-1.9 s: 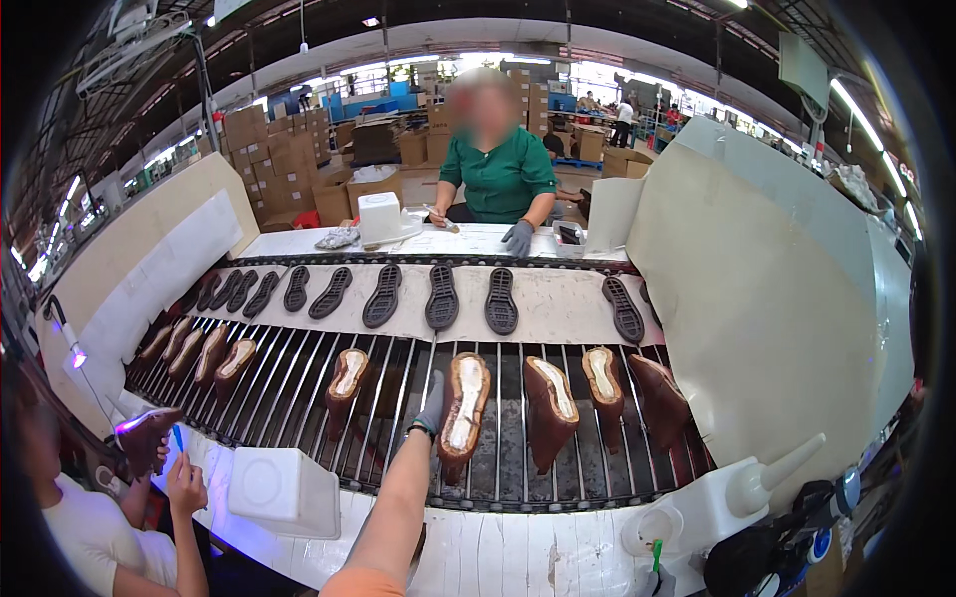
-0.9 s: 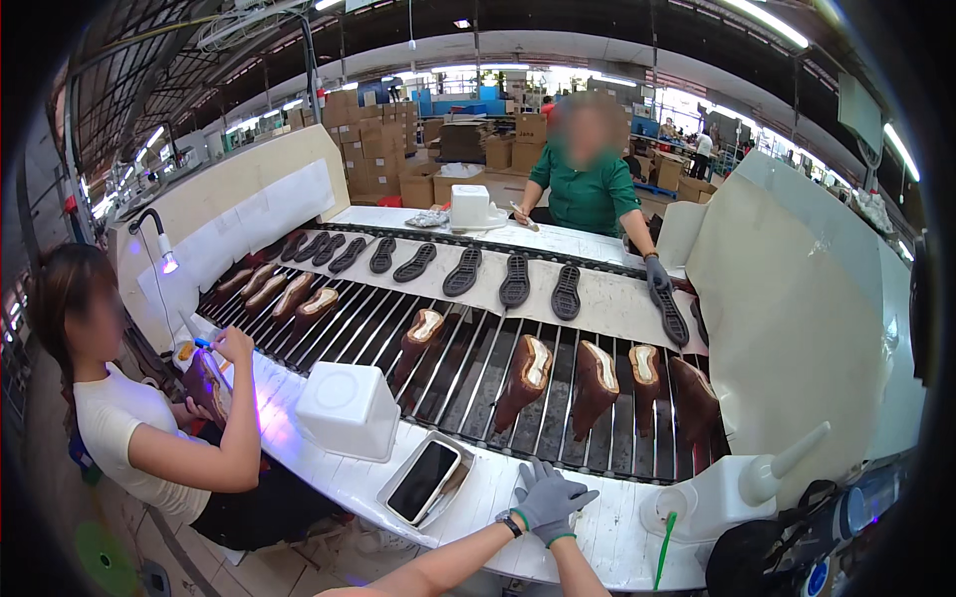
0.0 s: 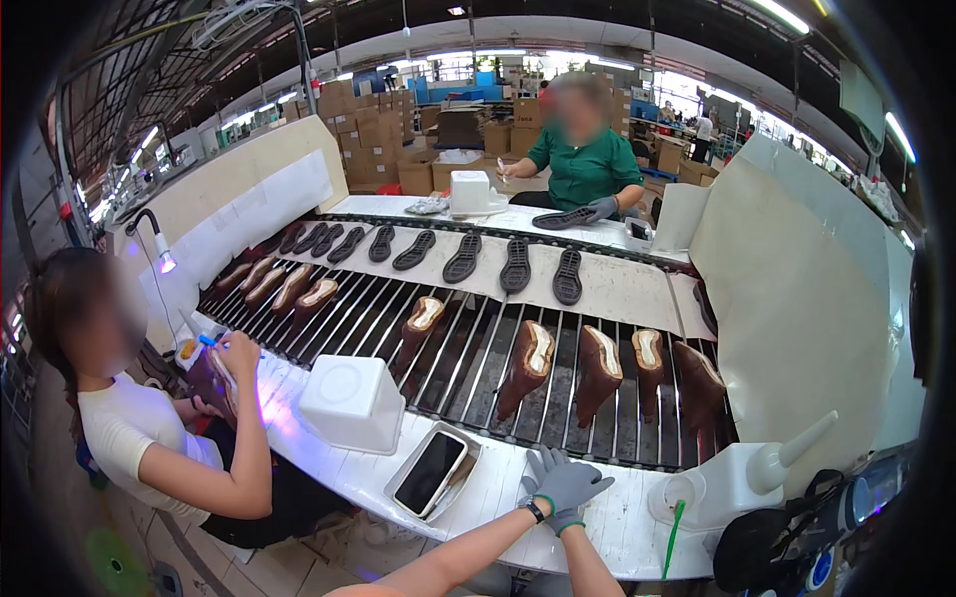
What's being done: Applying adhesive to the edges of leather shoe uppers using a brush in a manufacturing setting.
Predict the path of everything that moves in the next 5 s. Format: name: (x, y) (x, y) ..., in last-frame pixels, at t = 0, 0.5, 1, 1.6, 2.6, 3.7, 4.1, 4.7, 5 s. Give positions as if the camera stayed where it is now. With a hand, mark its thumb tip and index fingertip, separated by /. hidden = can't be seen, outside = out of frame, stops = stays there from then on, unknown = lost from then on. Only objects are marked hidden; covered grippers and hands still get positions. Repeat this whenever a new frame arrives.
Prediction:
brown leather boot upper: (526, 366) (526, 366) (526, 366) (526, 366) (526, 366) (526, 366) (526, 366) (519, 357) (501, 347)
left hand: (604, 486)/(594, 482) (604, 484)/(591, 481) (600, 484)/(586, 481) (605, 484)/(588, 480) (608, 471)/(590, 472) (603, 473)/(585, 473) (603, 474)/(587, 472) (522, 390)/(489, 374) (513, 369)/(478, 370)

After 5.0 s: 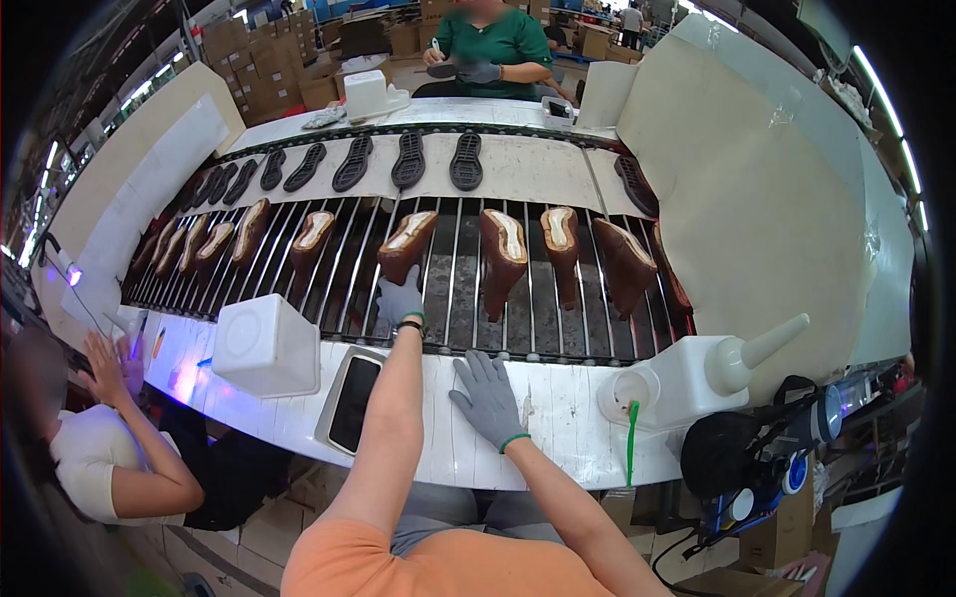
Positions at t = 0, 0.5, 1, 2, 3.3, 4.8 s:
brown leather boot upper: (503, 257) (503, 257) (503, 257) (503, 257) (506, 337) (407, 455)
green toothbrush: (630, 442) (630, 442) (630, 442) (630, 442) (630, 442) (621, 408)
left hand: (419, 270)/(385, 277) (407, 267)/(371, 269) (620, 547)/(627, 530) (515, 434)/(514, 442) (480, 379)/(479, 355) (390, 463)/(412, 438)
right hand: (454, 393)/(461, 362) (452, 392)/(460, 362) (450, 392)/(455, 362) (462, 385)/(467, 355) (563, 376)/(542, 364) (624, 429)/(632, 417)

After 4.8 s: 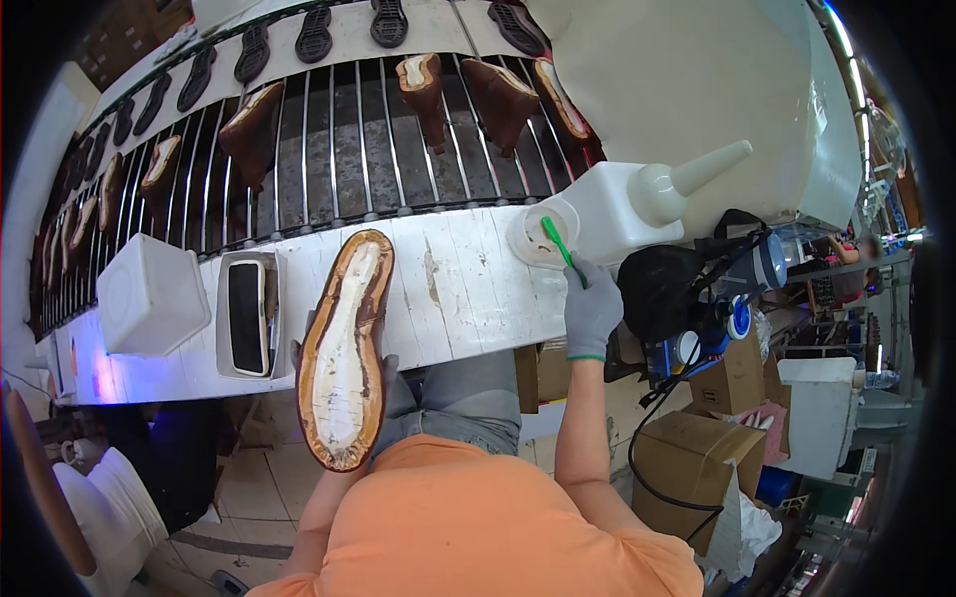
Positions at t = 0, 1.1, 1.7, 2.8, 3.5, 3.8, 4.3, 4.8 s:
brown leather boot upper: (345, 351) (355, 351) (385, 348) (360, 350) (336, 368) (322, 384) (314, 390) (300, 383)
green toothbrush: (562, 248) (517, 241) (429, 362) (445, 274) (438, 330) (432, 364) (422, 336) (413, 377)
left hand: (330, 367)/(344, 330) (354, 348)/(384, 312) (423, 352)/(376, 324) (418, 352)/(383, 347) (412, 346)/(375, 334) (409, 346)/(375, 325) (404, 343)/(367, 309) (397, 356)/(356, 296)
right hand: (570, 269)/(575, 256) (527, 269)/(511, 255) (458, 372)/(446, 348) (468, 284)/(467, 277) (465, 344)/(456, 329) (461, 373)/(449, 355) (453, 357)/(446, 338) (444, 378)/(437, 366)

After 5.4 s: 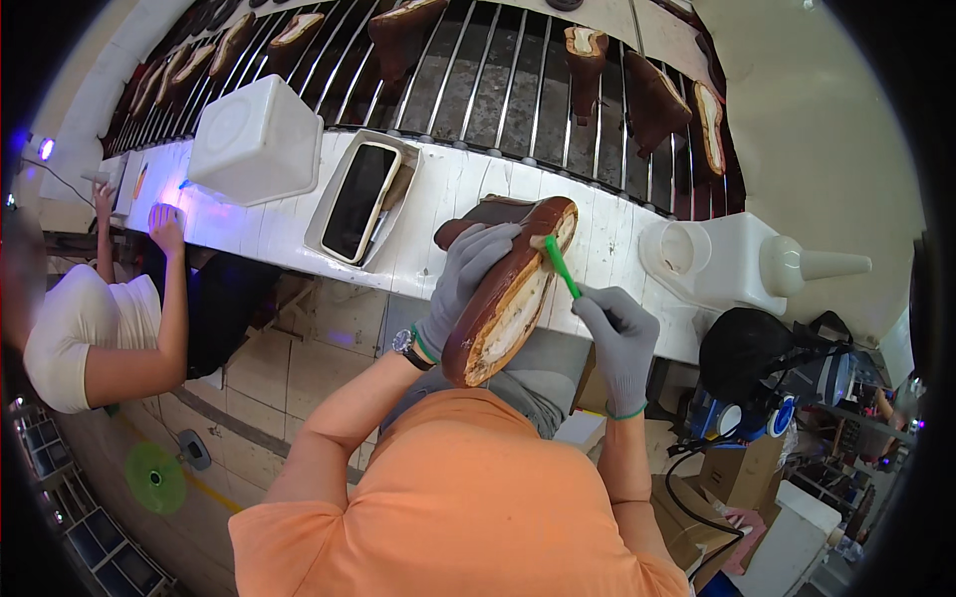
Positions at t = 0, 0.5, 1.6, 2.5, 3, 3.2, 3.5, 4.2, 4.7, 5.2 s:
brown leather boot upper: (508, 290) (507, 306) (550, 220) (488, 182) (493, 250) (521, 260) (545, 267) (557, 270) (559, 274) (544, 252)
green toothbrush: (565, 272) (533, 353) (616, 152) (669, 268) (678, 254) (677, 229) (609, 308) (656, 156) (641, 238) (594, 365)
left hand: (519, 288)/(508, 244) (536, 350)/(549, 257) (502, 260)/(558, 216) (454, 182)/(470, 154) (479, 209)/(505, 203) (494, 205)/(530, 213) (539, 220)/(547, 191) (567, 292)/(551, 201) (568, 263)/(564, 196) (548, 218)/(545, 170)
right hand: (577, 303)/(578, 289) (554, 371)/(560, 343) (654, 194)/(660, 170) (671, 294)/(675, 286) (678, 281)/(666, 266) (683, 268)/(673, 255) (640, 325)/(638, 294) (677, 207)/(678, 177) (678, 263)/(672, 229) (636, 358)/(627, 330)

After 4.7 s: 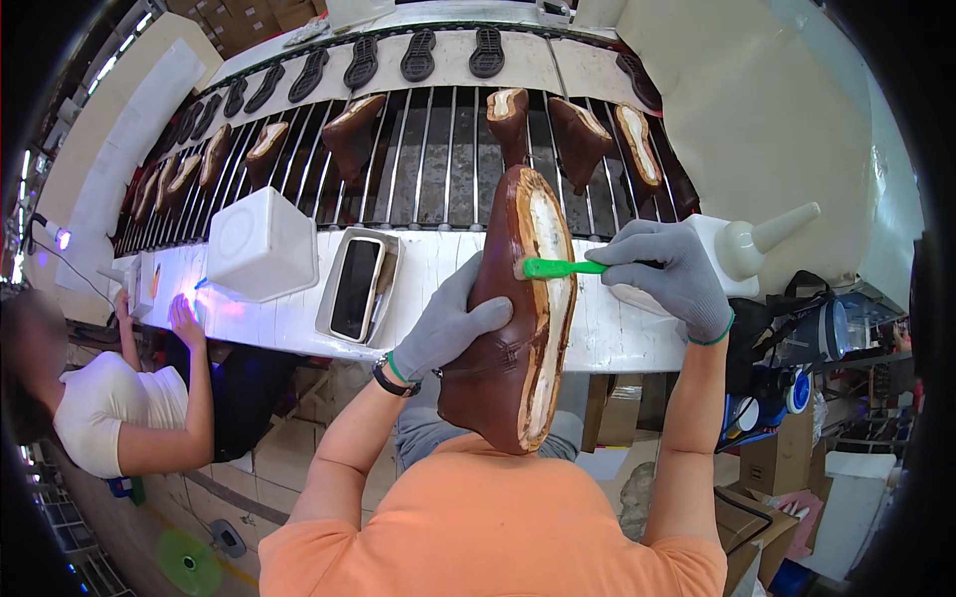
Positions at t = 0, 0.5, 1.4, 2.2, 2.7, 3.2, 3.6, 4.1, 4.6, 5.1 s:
brown leather boot upper: (512, 316) (495, 301) (489, 313) (497, 389) (493, 391) (490, 386) (474, 270) (473, 315) (478, 309) (475, 291)
green toothbrush: (569, 269) (557, 384) (563, 362) (554, 350) (538, 342) (544, 344) (614, 211) (530, 261) (484, 371) (511, 332)
left hand: (510, 305)/(508, 252) (485, 273)/(488, 235) (481, 257)/(494, 251) (570, 362)/(570, 349) (562, 411)/(572, 392) (540, 382)/(557, 372) (446, 270)/(445, 236) (486, 317)/(464, 290) (490, 314)/(472, 280) (493, 331)/(477, 264)
right hand: (608, 280)/(594, 253) (594, 370)/(578, 349) (601, 360)/(582, 340) (582, 346)/(560, 325) (561, 332)/(538, 316) (578, 327)/(554, 312) (632, 242)/(624, 226) (542, 283)/(542, 275) (511, 383)/(503, 365) (553, 333)/(545, 312)

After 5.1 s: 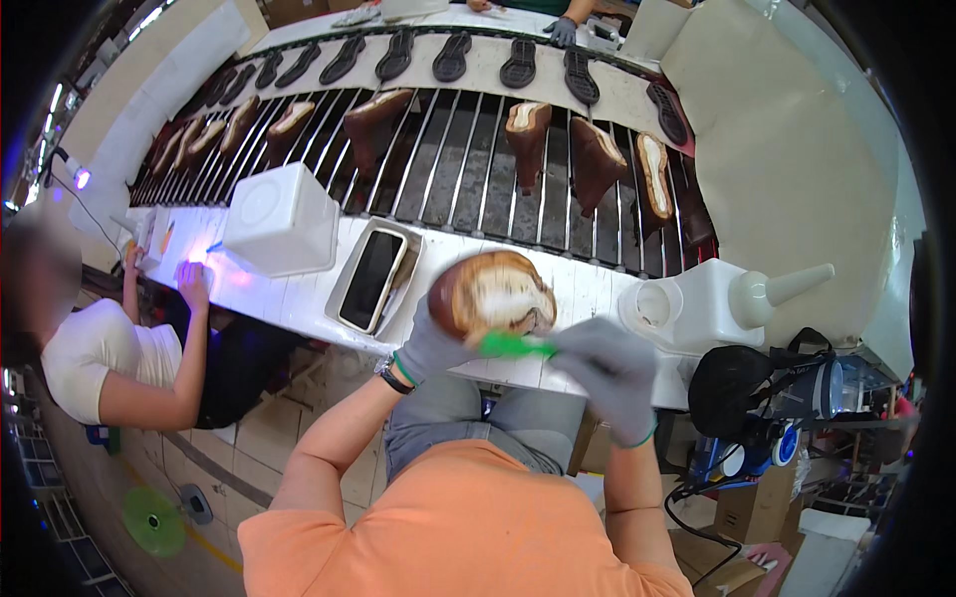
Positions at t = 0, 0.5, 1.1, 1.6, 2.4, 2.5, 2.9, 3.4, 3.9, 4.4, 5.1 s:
brown leather boot upper: (491, 300) (515, 324) (510, 303) (505, 305) (502, 343) (498, 340) (481, 309) (479, 300) (479, 300) (458, 276) (414, 135)
green toothbrush: (523, 346) (557, 248) (568, 376) (570, 377) (584, 368) (602, 352) (620, 340) (586, 334) (519, 317) (547, 360) (583, 341)
left hand: (501, 342)/(496, 274) (512, 304)/(514, 268) (491, 249)/(506, 239) (489, 242)/(503, 245) (502, 268)/(523, 281) (500, 273)/(523, 284) (497, 266)/(488, 257) (469, 370)/(466, 307) (457, 364)/(461, 302) (437, 340)/(422, 283) (415, 161)/(396, 162)
right hand: (563, 353)/(559, 332) (587, 264)/(583, 248) (597, 367)/(590, 351) (599, 367)/(593, 352) (612, 356)/(600, 343) (627, 344)/(613, 331) (618, 348)/(601, 350) (575, 338)/(565, 338) (534, 334)/(531, 326) (554, 371)/(545, 371) (585, 351)/(566, 347)

